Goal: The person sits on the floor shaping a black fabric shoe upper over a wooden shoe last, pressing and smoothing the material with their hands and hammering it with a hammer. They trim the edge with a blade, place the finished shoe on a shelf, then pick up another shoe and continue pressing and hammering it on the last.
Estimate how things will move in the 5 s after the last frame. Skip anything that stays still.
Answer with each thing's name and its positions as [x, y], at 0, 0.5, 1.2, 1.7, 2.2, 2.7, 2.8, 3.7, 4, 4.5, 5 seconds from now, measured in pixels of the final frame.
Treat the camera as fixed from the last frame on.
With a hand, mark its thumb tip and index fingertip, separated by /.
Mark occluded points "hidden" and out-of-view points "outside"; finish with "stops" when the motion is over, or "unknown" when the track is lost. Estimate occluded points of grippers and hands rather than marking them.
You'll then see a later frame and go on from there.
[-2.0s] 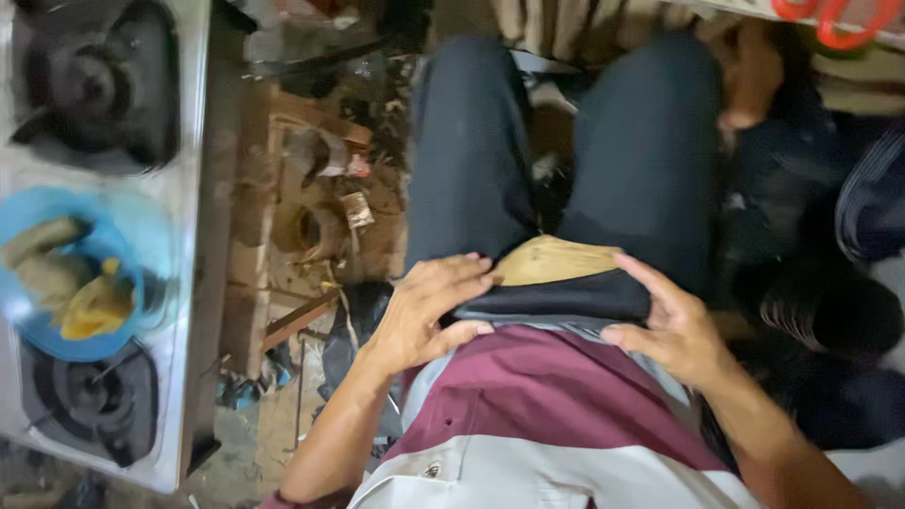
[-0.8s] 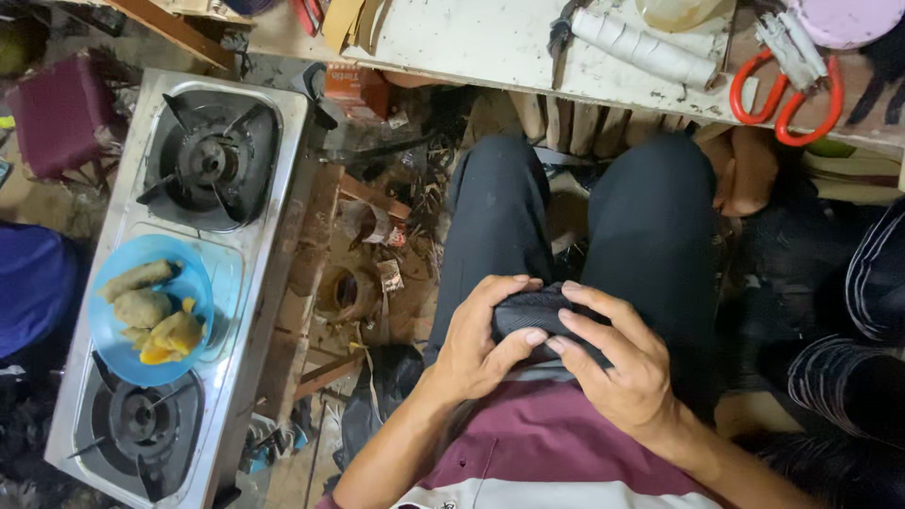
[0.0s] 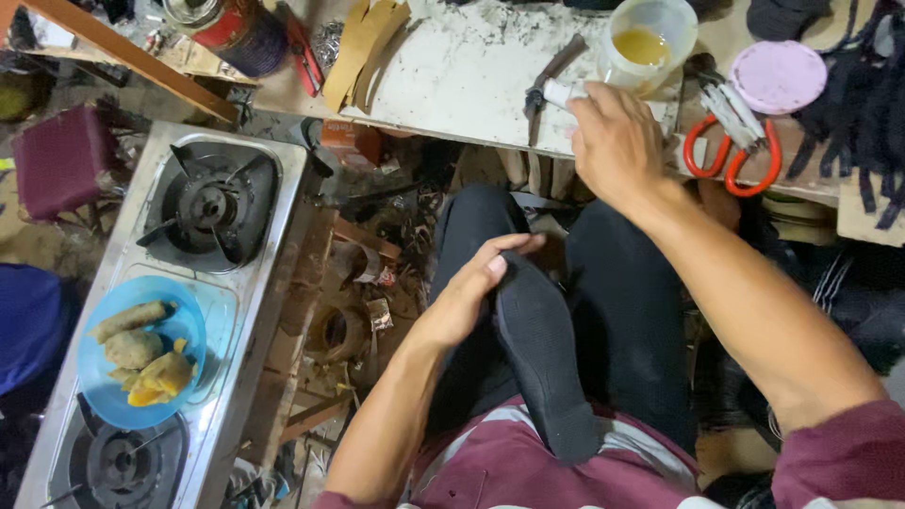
black shoe on wooden last: [546, 353] [550, 336] [546, 338] [550, 340] [557, 345] [557, 306] [575, 275] [542, 351] [607, 317] [549, 291] [554, 314]
hammer with white wrapped handle: [568, 96] [626, 285] [642, 317] [640, 312] [653, 280] [644, 252] [661, 274] [732, 411] [740, 407] [608, 429] [637, 371]
left hand: [506, 254]/[534, 229] [534, 227]/[547, 235] [569, 249]/[564, 258] [603, 294]/[568, 258] [603, 313]/[570, 270] [599, 276]/[583, 224] [604, 293]/[598, 243] [675, 427]/[686, 298] [548, 328]/[575, 317] [540, 300]/[556, 290] [543, 329]/[555, 314]
right hand: [564, 127]/[567, 95] [617, 247]/[618, 209] [633, 310]/[617, 297] [628, 310]/[621, 299] [614, 291]/[610, 284] [640, 252]/[624, 238] [650, 288]/[637, 261] [659, 427]/[656, 372] [668, 402]/[713, 343] [584, 414]/[589, 382] [609, 381]/[613, 357]

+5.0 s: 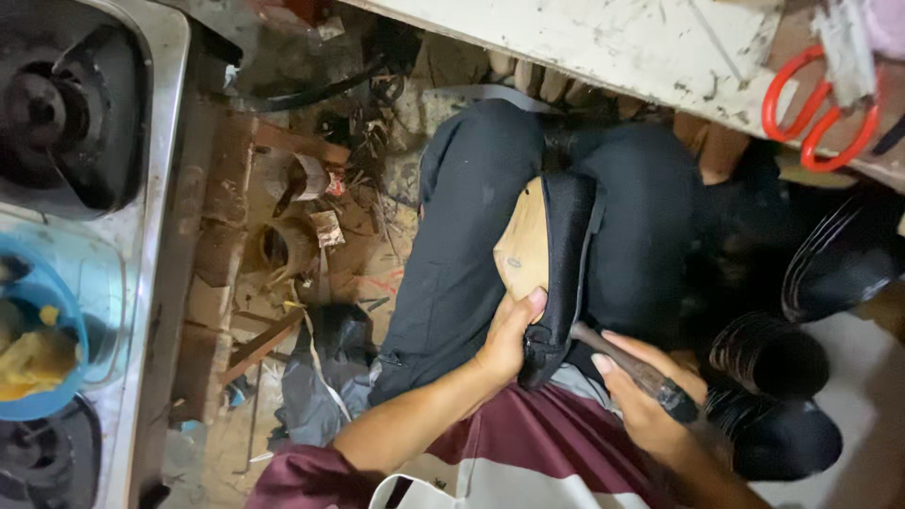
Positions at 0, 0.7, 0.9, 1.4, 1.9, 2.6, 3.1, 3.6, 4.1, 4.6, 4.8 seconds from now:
black shoe on wooden last: [549, 276] [546, 285] [549, 283] [536, 297] [553, 301] [569, 286] [574, 385] [573, 406] [535, 316] [540, 285] [544, 292]
hammer with white wrapped handle: [643, 379] [644, 312] [656, 315] [675, 320] [680, 317] [717, 344] [700, 426] [731, 419] [628, 408] [656, 368] [651, 363]
left hand: [536, 295]/[548, 273] [538, 314]/[551, 284] [545, 316]/[548, 274] [566, 216]/[552, 202] [583, 244]/[571, 221] [570, 298]/[579, 233] [556, 435]/[585, 367] [560, 460]/[586, 383] [482, 307]/[534, 307] [531, 309]/[544, 298] [539, 317]/[551, 303]
right hand: [602, 364]/[608, 336] [618, 283]/[616, 274] [641, 276]/[629, 268] [640, 288]/[633, 267] [653, 289]/[630, 269] [690, 338]/[668, 286] [653, 427]/[636, 381] [673, 427]/[712, 342] [571, 434]/[585, 411] [622, 350]/[601, 330] [606, 360]/[597, 350]

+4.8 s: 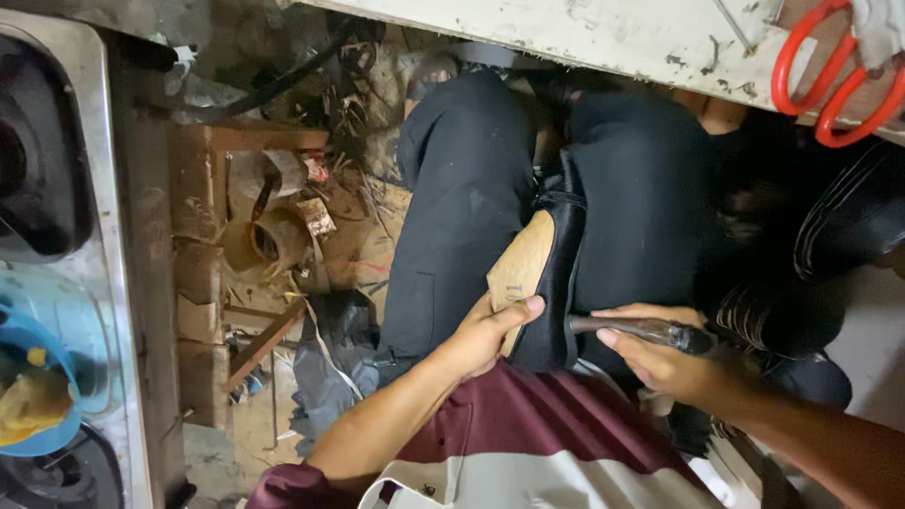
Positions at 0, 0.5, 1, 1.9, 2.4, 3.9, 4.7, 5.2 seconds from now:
black shoe on wooden last: [539, 271] [538, 264] [537, 264] [565, 284] [551, 216] [570, 168] stops
hammer with white wrapped handle: [653, 339] [653, 389] [664, 348] [657, 310] [607, 284] [773, 350] [784, 373] [706, 227]
left hand: [534, 300]/[547, 281] [532, 295]/[547, 273] [531, 296]/[547, 271] [536, 337]/[552, 303] [477, 227]/[463, 171] [491, 137]/[463, 129] [538, 213]/[566, 107] [534, 215]/[561, 114]
right hand: [606, 339]/[597, 327] [606, 379]/[599, 346] [621, 343]/[614, 319] [618, 317]/[622, 311] [598, 320]/[612, 263] [686, 361]/[683, 332] [669, 357]/[687, 317] [673, 279]/[693, 262]

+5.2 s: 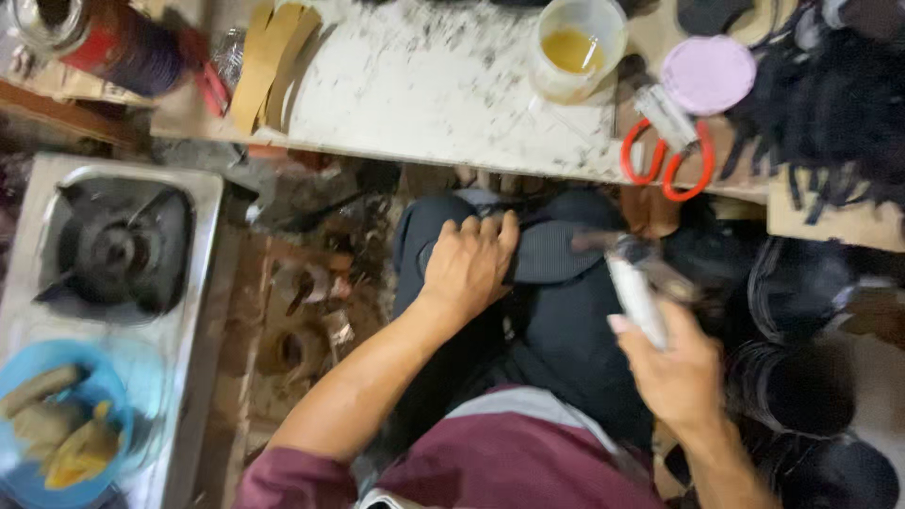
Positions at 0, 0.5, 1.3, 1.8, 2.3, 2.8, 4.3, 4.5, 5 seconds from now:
black shoe on wooden last: [526, 252] [506, 248] [518, 231] [519, 238] [518, 252] [510, 217] [455, 288] [456, 289] [462, 295]
hammer with white wrapped handle: [632, 283] [574, 276] [625, 328] [779, 385] [754, 368] [595, 186] [459, 98] stops
left hand: [504, 289]/[508, 214] [461, 296]/[450, 216] [473, 273]/[452, 213] [469, 279]/[452, 220] [468, 294]/[453, 234] [481, 256]/[503, 191] [453, 337]/[458, 294] [453, 333]/[465, 296] [451, 324]/[468, 292]
right hand: [619, 326]/[633, 313] [561, 307]/[580, 294] [552, 351]/[550, 317] [688, 400]/[688, 357] [687, 358]/[703, 325] [590, 235]/[610, 175] [505, 333]/[505, 317] [511, 341]/[506, 318] [522, 344]/[510, 319]

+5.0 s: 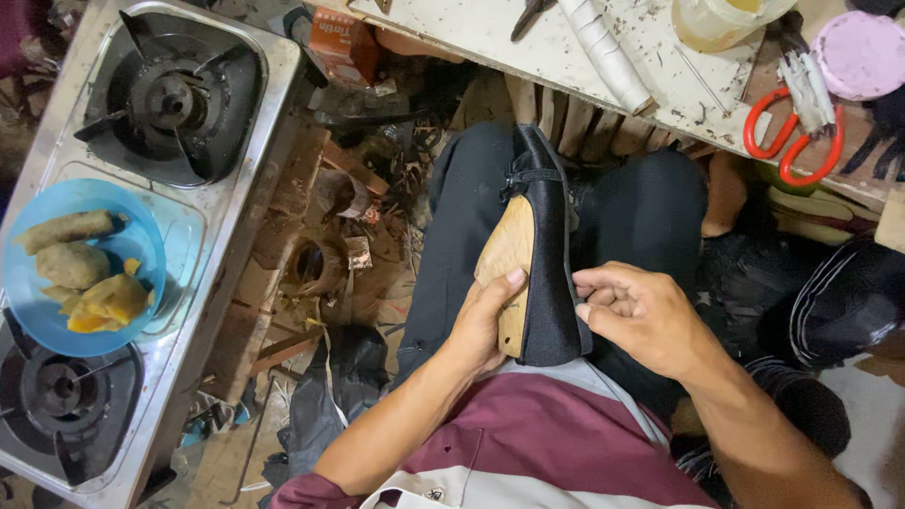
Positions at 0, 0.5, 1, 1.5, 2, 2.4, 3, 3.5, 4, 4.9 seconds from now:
black shoe on wooden last: [530, 247] [525, 242] [480, 213] [470, 206] [489, 205] [479, 221] [470, 229] [464, 226] [462, 220] [488, 233]
thin metal applicator stick: [701, 78] [701, 78] [701, 78] [697, 59] [801, 17] outside outside outside [798, 46] [591, 268]
left hand: [519, 274]/[537, 246] [519, 278]/[533, 247] [469, 240]/[484, 213] [458, 234]/[472, 208] [488, 238]/[500, 215] [475, 246]/[480, 215] [464, 252]/[474, 226] [457, 248]/[477, 226] [459, 242]/[473, 216] [506, 269]/[501, 229]
right hand: [581, 311]/[571, 284] [577, 316]/[572, 283] [709, 136]/[719, 130] [703, 111]/[703, 92] [836, 32]/[831, 11] outside outside outside [863, 20]/[839, 33] [587, 284]/[595, 261]

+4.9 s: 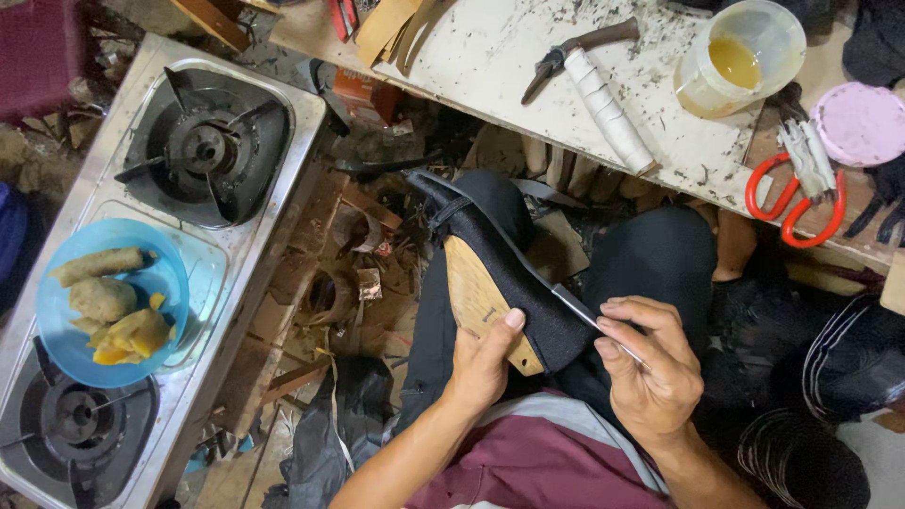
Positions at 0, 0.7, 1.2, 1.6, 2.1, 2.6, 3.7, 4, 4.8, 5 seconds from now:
black shoe on wooden last: [498, 280] [495, 279] [495, 280] [498, 279] [499, 279] [496, 278] [480, 286] [484, 277] [493, 280] [492, 282]
thin metal applicator stick: [597, 325] [588, 334] [588, 336] [592, 338] [591, 341] [623, 342] [854, 65] [791, 129] [587, 337] [582, 339]
left hand: [515, 317]/[511, 276] [509, 318]/[508, 279] [512, 323]/[509, 286] [515, 325]/[514, 292] [512, 324]/[509, 287] [503, 321]/[507, 282] [490, 321]/[490, 281] [494, 312]/[490, 266] [508, 324]/[507, 285] [507, 324]/[508, 291]
right hand: [594, 338]/[602, 317] [582, 342]/[593, 325] [583, 342]/[594, 326] [585, 343]/[597, 330] [591, 348]/[599, 334] [630, 349]/[634, 338] [865, 66]/[864, 68] [834, 161]/[813, 177] [589, 351]/[595, 332] [591, 359]/[597, 343]

